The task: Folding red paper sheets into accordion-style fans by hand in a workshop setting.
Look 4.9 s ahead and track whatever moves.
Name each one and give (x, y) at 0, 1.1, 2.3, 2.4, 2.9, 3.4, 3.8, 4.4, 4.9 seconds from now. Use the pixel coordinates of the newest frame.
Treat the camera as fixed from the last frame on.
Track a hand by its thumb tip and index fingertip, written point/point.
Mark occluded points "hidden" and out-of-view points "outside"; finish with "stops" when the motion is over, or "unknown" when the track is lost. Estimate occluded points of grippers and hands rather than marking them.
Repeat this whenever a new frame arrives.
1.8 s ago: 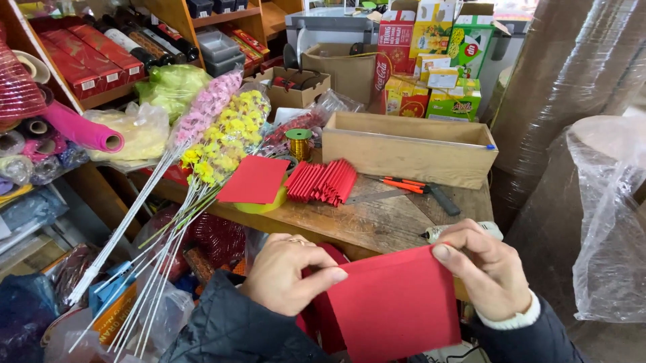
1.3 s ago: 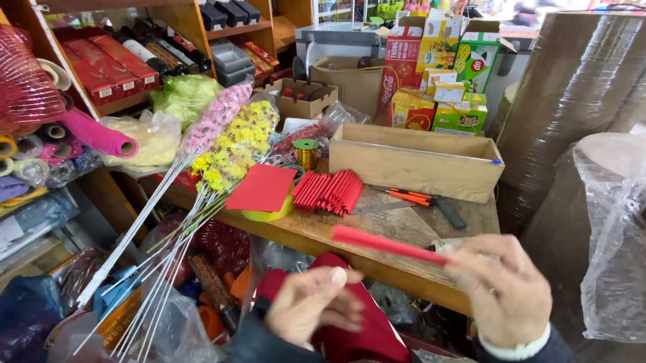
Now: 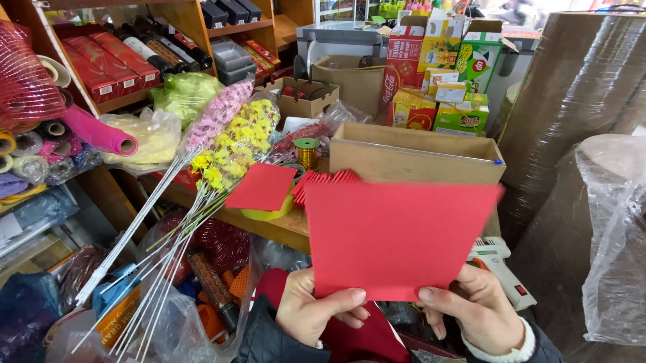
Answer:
red paper sheet: (394, 240) (376, 317) (395, 310) (391, 295) (393, 300) (388, 292) (396, 295) (391, 304) (394, 312)
left hand: (362, 291)/(364, 286) (321, 285)/(320, 237) (390, 301)/(371, 305) (374, 289)/(361, 294) (383, 296)/(370, 296) (349, 286)/(348, 281) (338, 262)/(330, 250) (372, 296)/(366, 290) (392, 319)/(377, 267)
right hand: (425, 293)/(418, 292) (414, 287)/(414, 278) (414, 302)/(411, 293) (447, 284)/(443, 279) (413, 295)/(410, 289) (445, 287)/(443, 278) (441, 291)/(441, 283) (432, 301)/(432, 291) (414, 302)/(415, 294)

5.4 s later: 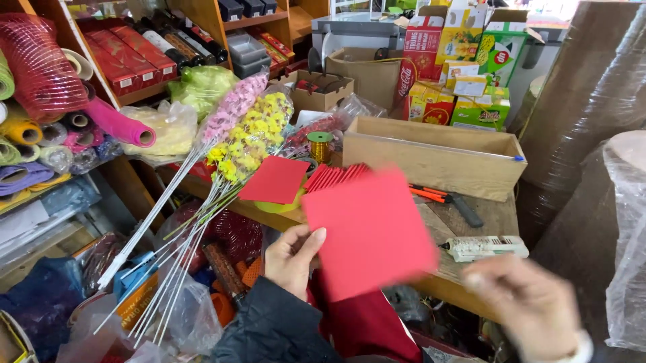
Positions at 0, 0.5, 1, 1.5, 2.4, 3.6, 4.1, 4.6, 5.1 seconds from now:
red paper sheet: (369, 234) (386, 223) (392, 256) (388, 316) (403, 323) (400, 310) (398, 294) (402, 286) (372, 299)
left hand: (321, 233)/(318, 232) (362, 271)/(361, 257) (365, 283)/(365, 274) (363, 303)/(367, 288) (394, 281)/(393, 277) (388, 292)/(385, 285) (370, 291)/(369, 285) (362, 283)/(363, 275) (373, 281)/(381, 276)
right hand: (471, 280)/(466, 276) (413, 281)/(407, 267) (430, 281)/(421, 273) (426, 284)/(412, 254) (410, 285)/(405, 275) (425, 284)/(425, 279) (444, 276)/(442, 272) (460, 271)/(458, 265) (393, 292)/(387, 278)

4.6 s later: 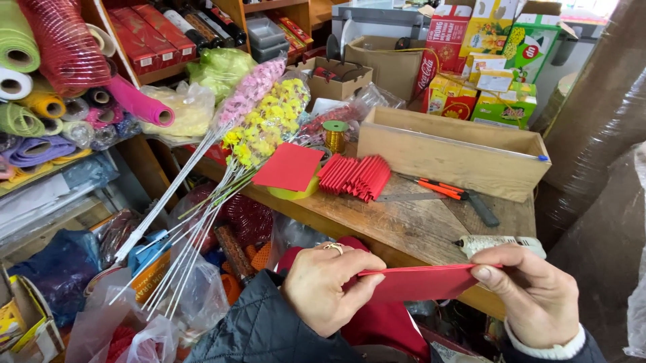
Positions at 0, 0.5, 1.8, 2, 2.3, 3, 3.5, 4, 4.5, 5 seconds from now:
red paper sheet: (419, 282) (390, 292) (369, 304) (363, 292) (383, 293) (406, 306) (393, 199) (393, 223) (403, 321) (410, 318)
left hand: (380, 276)/(381, 268) (392, 275)/(401, 270) (356, 241)/(346, 244) (333, 230)/(325, 235) (350, 249)/(343, 253) (394, 289)/(385, 283) (377, 242)/(365, 228) (380, 272)/(379, 261) (345, 270)/(369, 269) (379, 307)/(384, 289)
right hand: (479, 271)/(478, 265) (411, 288)/(405, 273) (441, 313)/(444, 317) (465, 296)/(449, 277) (429, 271)/(430, 267) (420, 275)/(417, 272) (414, 269)/(414, 254) (432, 273)/(430, 273) (461, 279)/(445, 274) (440, 277)/(438, 266)

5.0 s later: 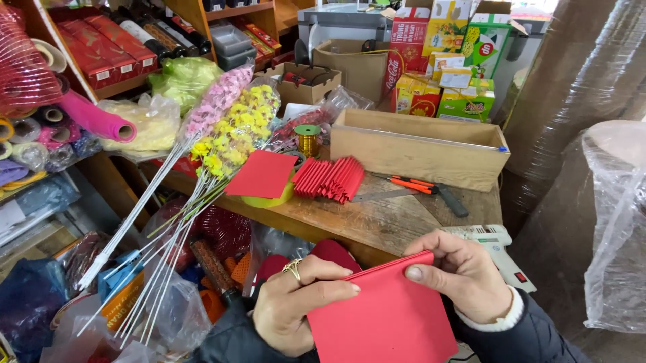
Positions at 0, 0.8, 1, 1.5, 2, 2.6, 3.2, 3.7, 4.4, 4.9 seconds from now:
red paper sheet: (384, 315) (393, 311) (396, 313) (396, 317) (394, 318) (390, 294) (374, 286) (368, 299) (361, 299) (361, 294)
left hand: (350, 307)/(354, 289) (385, 266)/(390, 260) (385, 270)/(388, 268) (389, 269)/(391, 276) (390, 270)/(393, 275) (366, 272)/(363, 272) (367, 274)/(369, 269) (370, 260)/(366, 258) (359, 258)/(349, 260) (337, 260)/(333, 255)
right hand: (411, 271)/(409, 261) (400, 270)/(399, 253) (404, 271)/(399, 259) (405, 271)/(398, 265) (409, 269)/(400, 265) (435, 256)/(429, 252) (387, 278)/(380, 261) (387, 279)/(377, 267) (401, 302)/(397, 299) (438, 294)/(434, 289)

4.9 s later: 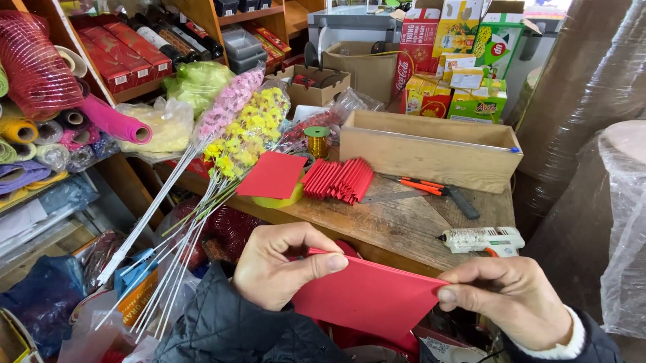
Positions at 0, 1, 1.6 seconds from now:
red paper sheet: (368, 293) (388, 287) (359, 217)
left hand: (344, 259)/(340, 255) (323, 283)/(329, 280) (338, 242)/(338, 228)
right hand: (447, 296)/(442, 291) (458, 282)/(453, 275) (447, 244)/(454, 219)

